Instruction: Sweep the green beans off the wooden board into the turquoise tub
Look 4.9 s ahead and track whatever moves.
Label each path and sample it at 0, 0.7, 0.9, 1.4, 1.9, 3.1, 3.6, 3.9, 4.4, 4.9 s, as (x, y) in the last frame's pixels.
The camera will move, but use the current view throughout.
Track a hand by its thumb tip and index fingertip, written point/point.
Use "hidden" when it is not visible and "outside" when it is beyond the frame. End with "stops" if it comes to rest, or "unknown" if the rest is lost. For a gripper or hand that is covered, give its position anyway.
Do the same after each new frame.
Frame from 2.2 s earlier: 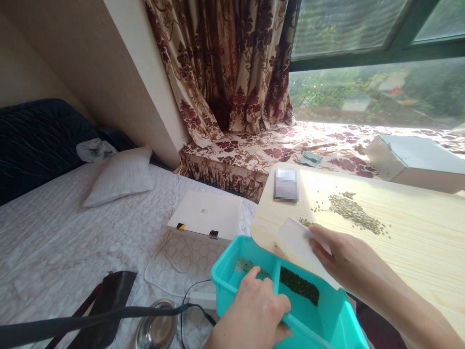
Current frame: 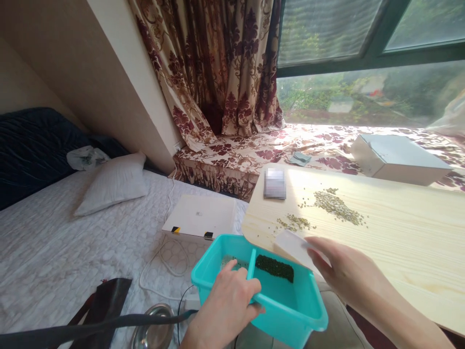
turquoise two-compartment plastic tub: (259, 283) (249, 276) (250, 276) (254, 280) (286, 299) stops
white plastic scraper card: (296, 249) (291, 239) (287, 245) (289, 266) (333, 261) (295, 237) (289, 239) (296, 245) (291, 240) (292, 241)
left hand: (259, 310)/(252, 299) (251, 299)/(245, 294) (252, 299)/(245, 292) (255, 303)/(249, 296) (287, 337)/(276, 319) (290, 335)/(276, 318) (289, 332)/(276, 318) stops
right hand: (313, 247)/(305, 248) (303, 236)/(297, 238) (300, 240)/(292, 243) (306, 258)/(297, 263) (338, 252)/(343, 261) (303, 229)/(303, 235) (296, 229)/(297, 239) (303, 234)/(301, 242) (298, 230)/(300, 238) (300, 232)/(300, 240)

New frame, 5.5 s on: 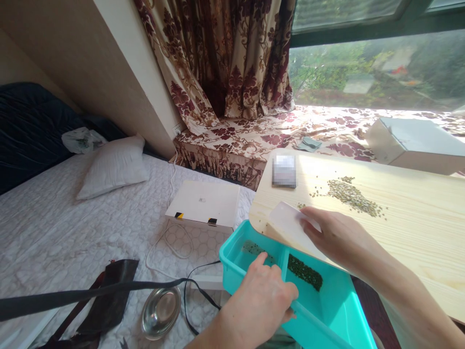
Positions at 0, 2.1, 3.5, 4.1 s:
turquoise two-compartment plastic tub: (293, 284) (298, 290) (252, 273) (261, 268)
white plastic scraper card: (294, 228) hidden (313, 232) (313, 208)
left hand: (294, 314)/(282, 300) (300, 320)/(286, 303) (244, 305)/(238, 299) (254, 298)/(248, 291)

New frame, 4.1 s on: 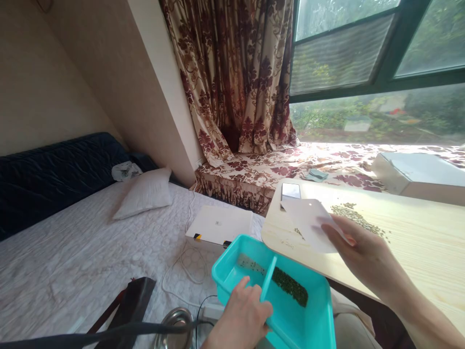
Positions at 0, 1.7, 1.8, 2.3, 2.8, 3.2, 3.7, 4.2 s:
turquoise two-compartment plastic tub: (275, 292) (304, 302) (298, 297) (288, 299) (285, 300) (288, 301) (292, 309) (295, 308)
white plastic scraper card: (312, 224) (277, 245) (285, 231) (299, 218) (294, 217) (299, 215) (300, 220) (311, 231)
left hand: (268, 325)/(262, 317) (310, 347)/(300, 327) (302, 341)/(291, 323) (289, 332)/(278, 315) (286, 325)/(278, 313) (289, 325)/(279, 312) (291, 334)/(282, 318) (287, 328)/(279, 317)
right hand: (323, 224)/(317, 222) (282, 232)/(276, 234) (291, 222)/(285, 223) (306, 212)/(297, 210) (301, 211)/(293, 209) (308, 211)/(303, 213) (312, 219)/(303, 219) (324, 232)/(307, 219)

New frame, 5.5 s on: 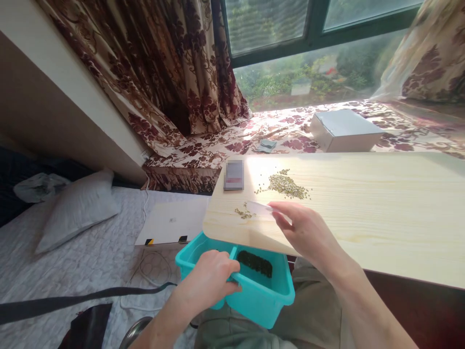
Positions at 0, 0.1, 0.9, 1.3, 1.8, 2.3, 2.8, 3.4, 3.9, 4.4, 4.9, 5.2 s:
turquoise two-compartment plastic tub: (238, 274) (239, 275) (242, 281) (244, 281) (244, 279) (242, 279) (226, 277) stops
white plastic scraper card: (263, 209) (264, 210) (263, 211) (263, 213) (263, 213) (267, 218) (268, 220) (265, 217) (264, 213) (266, 217) (262, 222) (258, 220)
left hand: (237, 289)/(228, 283) (237, 289)/(229, 283) (244, 304)/(231, 296) (243, 306)/(232, 300) (245, 305)/(233, 297) (243, 304)/(231, 298) (222, 304)/(216, 300) (219, 303)/(211, 302) stops
right hand: (277, 211)/(266, 206) (278, 211)/(265, 206) (276, 212)/(264, 209) (274, 214)/(262, 212) (276, 212)/(264, 209) (278, 216)/(267, 213) (279, 220)/(268, 217) (274, 218)/(265, 214) (272, 210)/(264, 206) (277, 218)/(267, 213) (271, 221)/(260, 215) (267, 217)/(256, 213)

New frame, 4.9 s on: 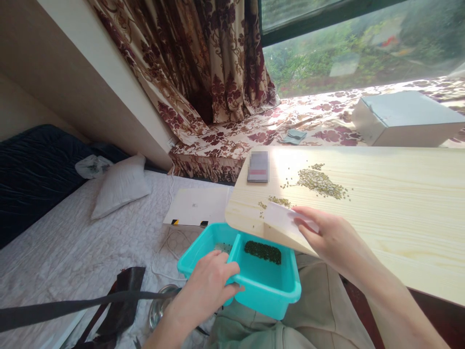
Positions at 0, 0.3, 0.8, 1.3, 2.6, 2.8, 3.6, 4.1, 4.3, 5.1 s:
turquoise two-compartment plastic tub: (241, 267) (242, 266) (240, 266) (237, 265) (249, 273) (246, 272) (241, 269) (236, 266) (236, 265) (239, 268)
white plastic scraper card: (288, 219) (284, 217) (284, 218) (277, 217) (293, 218) (293, 219) (288, 221) (288, 219) (292, 221) (288, 224)
left hand: (236, 287)/(231, 283) (236, 286)/(230, 285) (236, 286)/(229, 282) (233, 283)/(227, 281) (244, 297)/(237, 290) (242, 295)/(235, 289) (236, 287)/(230, 283) (232, 284)/(225, 280) (231, 282)/(225, 280) (236, 287)/(229, 284)
right hand: (299, 219)/(286, 212) (295, 214)/(282, 208) (296, 218)/(283, 213) (286, 215)/(276, 210) (305, 215)/(293, 211) (305, 217)/(293, 212) (300, 218)/(289, 216) (299, 215)/(289, 214) (301, 216)/(291, 215) (298, 218)/(286, 215)

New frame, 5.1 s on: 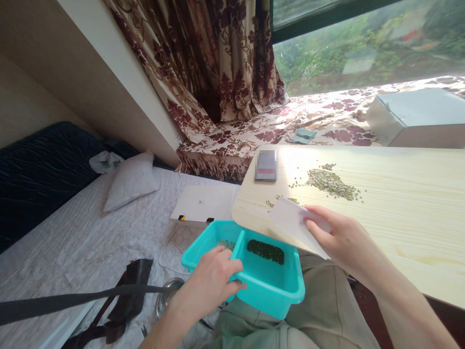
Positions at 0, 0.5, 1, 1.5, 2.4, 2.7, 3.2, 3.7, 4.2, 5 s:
turquoise two-compartment plastic tub: (244, 266) (252, 269) (250, 269) (248, 267) (248, 267) (276, 286) (276, 286) (285, 287) (294, 288) (269, 281)
white plastic scraper card: (296, 224) (303, 216) (293, 211) (288, 212) (297, 237) (312, 217) (304, 216) (295, 216) (293, 232) (307, 206)
left hand: (241, 284)/(234, 280) (247, 293)/(239, 284) (246, 291)/(237, 283) (245, 289)/(236, 281) (244, 291)/(236, 284) (265, 309)/(258, 299) (263, 309)/(256, 298) (275, 308)/(267, 299) (285, 322)/(275, 304) (263, 307)/(255, 295)
right hand: (306, 218)/(294, 215) (314, 209)/(305, 207) (303, 206)/(292, 202) (298, 207)/(287, 203) (310, 229)/(296, 228) (325, 212)/(313, 206) (316, 211)/(303, 206) (307, 211)/(295, 206) (305, 225)/(294, 228) (324, 207)/(311, 206)

